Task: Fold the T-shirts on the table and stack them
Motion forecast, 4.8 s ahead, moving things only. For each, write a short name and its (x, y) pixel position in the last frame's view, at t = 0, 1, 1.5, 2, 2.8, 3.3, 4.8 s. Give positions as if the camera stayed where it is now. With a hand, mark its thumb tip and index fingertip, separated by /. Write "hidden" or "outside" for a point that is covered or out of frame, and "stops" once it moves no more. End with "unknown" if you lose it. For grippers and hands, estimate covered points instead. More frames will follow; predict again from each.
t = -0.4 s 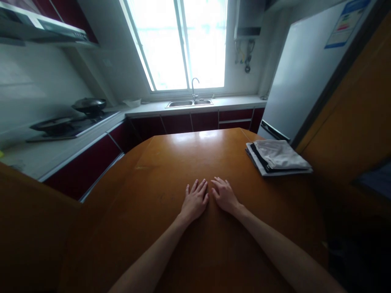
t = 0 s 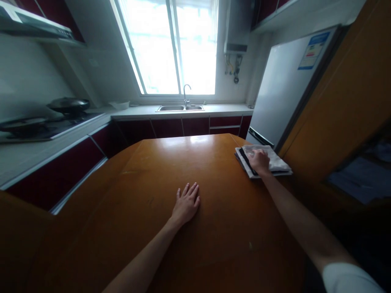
white T-shirt: (269, 158) (225, 201) (218, 196) (149, 114) (119, 174) (113, 180) (113, 180)
black printed T-shirt: (246, 159) (246, 159) (246, 159) (246, 159) (246, 159) (266, 158) (150, 116)
left hand: (198, 197)/(199, 186) (206, 208)/(208, 207) (195, 159)/(187, 167) (87, 46)/(123, 73) (126, 191)/(126, 187) unknown
right hand: (248, 156)/(250, 153) (215, 218)/(221, 221) (236, 188)/(230, 193) (230, 195)/(225, 200) (222, 202)/(219, 204) (255, 167)/(256, 165) (232, 184)/(229, 185)

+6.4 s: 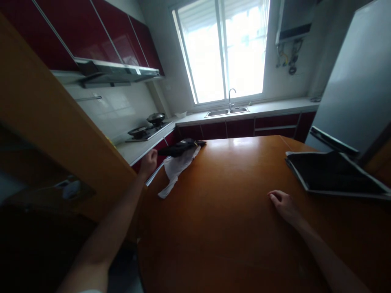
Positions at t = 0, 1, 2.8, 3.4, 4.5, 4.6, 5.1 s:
black T-shirt: (333, 173) (319, 170) (180, 147) (182, 163) stops
white T-shirt: (339, 194) (339, 194) (339, 194) (339, 194) (336, 167) (338, 167) (265, 214)
right hand: (271, 195)/(268, 196) (293, 184)/(290, 180) (260, 199)/(256, 197) (259, 200)/(255, 199) (315, 183)/(311, 183) (318, 181)/(312, 181) (263, 193)/(259, 195)

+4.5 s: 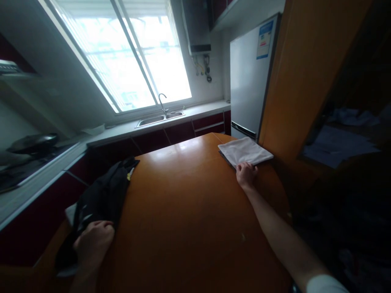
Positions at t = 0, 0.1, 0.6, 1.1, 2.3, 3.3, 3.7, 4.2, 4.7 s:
white T-shirt: (245, 151) (245, 151) (207, 216) (213, 214) (111, 147) (83, 164) (102, 198) (104, 226) (104, 226)
dark gray T-shirt: hidden hidden (244, 157) (244, 157) (244, 157) (244, 157) (244, 157) (244, 155) (210, 228)
left hand: (109, 228)/(115, 223) (113, 220)/(117, 215) (158, 204)/(163, 201) (192, 191)/(192, 192) (19, 82)/(60, 90) (29, 184)/(34, 187) (77, 247)/(79, 236) (122, 230)/(124, 220) (151, 221)/(155, 214)
right hand: (240, 166)/(238, 168) (240, 164)/(238, 166) (205, 194)/(204, 198) (230, 171)/(227, 171) (227, 175)/(225, 175) (224, 179)/(222, 179) (222, 181)/(221, 182) (236, 171)/(237, 166) (196, 237)/(192, 237)

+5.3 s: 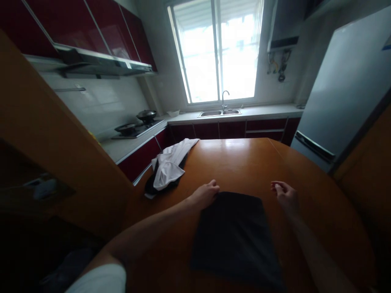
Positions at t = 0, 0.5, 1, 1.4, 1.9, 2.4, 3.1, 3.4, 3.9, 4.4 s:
dark gray T-shirt: (235, 234) (190, 92) (182, 131) (178, 153) stops
left hand: (215, 192)/(216, 192) (156, 42)/(154, 42) unknown
right hand: (276, 185)/(272, 184) (275, 187)/(271, 185) (266, 190)/(263, 190) (258, 193)/(255, 189) (238, 189)/(237, 182) (236, 193)/(236, 184) (238, 194)/(238, 187) stops

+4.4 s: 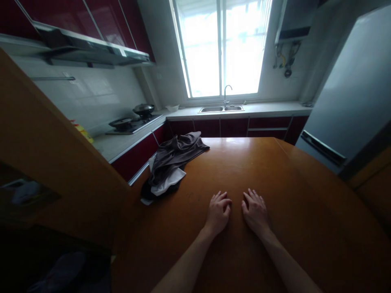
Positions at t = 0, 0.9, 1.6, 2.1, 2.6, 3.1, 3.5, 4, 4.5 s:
dark gray T-shirt: (177, 152) (177, 152) (177, 152) (180, 152) (188, 148) (236, 163) (233, 164) stops
left hand: (228, 206)/(233, 203) (228, 206)/(233, 204) (193, 185)/(194, 175) (157, 178)/(158, 175) (209, 145)/(213, 146) (227, 167)/(229, 165) (212, 176)/(210, 173) (232, 191)/(237, 186) (221, 187)/(220, 179)
right hand: (245, 201)/(244, 193) (246, 203)/(244, 194) (246, 202)/(244, 194) (245, 201)/(243, 194) (245, 201)/(243, 194) (247, 198)/(243, 197) (246, 199)/(242, 199) (252, 197)/(248, 192) (248, 193)/(253, 182)

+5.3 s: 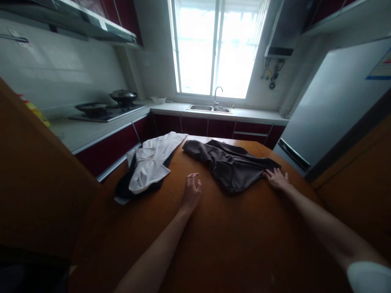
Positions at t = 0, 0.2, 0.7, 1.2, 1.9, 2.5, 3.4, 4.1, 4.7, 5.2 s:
dark gray T-shirt: (233, 165) (237, 164) (241, 163) (236, 175) (237, 177) (233, 187) (219, 195) (222, 197) (231, 215) (230, 217)
left hand: (198, 181)/(199, 174) (198, 180)/(199, 175) (196, 180)/(197, 175) (185, 179)/(184, 172) (210, 194)/(219, 192) (199, 222)/(201, 223) (161, 207)/(157, 192) (158, 212)/(168, 206) (171, 280)/(176, 279) (209, 232)/(210, 226)
right hand: (266, 173)/(268, 169) (270, 164)/(273, 161) (232, 172)/(232, 166) (260, 224)/(245, 225) (249, 235)/(241, 219) (262, 246)/(254, 242) (265, 289)/(258, 276) (264, 284)/(254, 281) (323, 281)/(319, 291) (263, 245)/(262, 242)

